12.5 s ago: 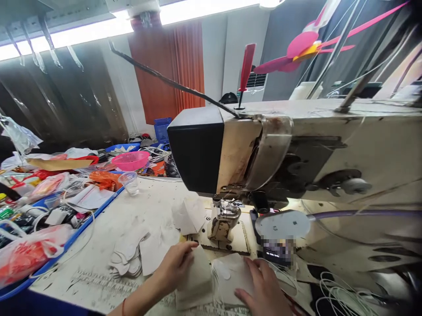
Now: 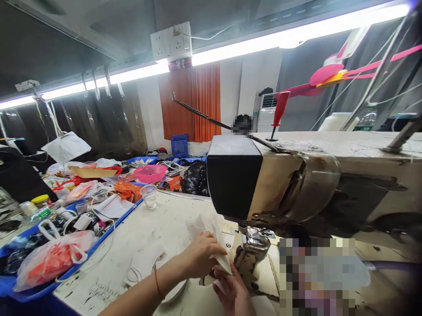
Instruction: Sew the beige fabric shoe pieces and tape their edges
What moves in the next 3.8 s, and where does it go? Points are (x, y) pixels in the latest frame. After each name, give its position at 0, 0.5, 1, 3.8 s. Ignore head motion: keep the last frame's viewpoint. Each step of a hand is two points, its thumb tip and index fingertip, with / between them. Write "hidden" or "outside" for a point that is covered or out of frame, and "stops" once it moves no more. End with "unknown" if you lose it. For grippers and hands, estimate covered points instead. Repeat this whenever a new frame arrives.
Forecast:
chain of sewn beige fabric pieces: (211, 241) (214, 246) (218, 252) (219, 256)
left hand: (217, 261)/(226, 257) (219, 260)/(218, 244) (219, 275)/(229, 261) (224, 283)/(214, 227)

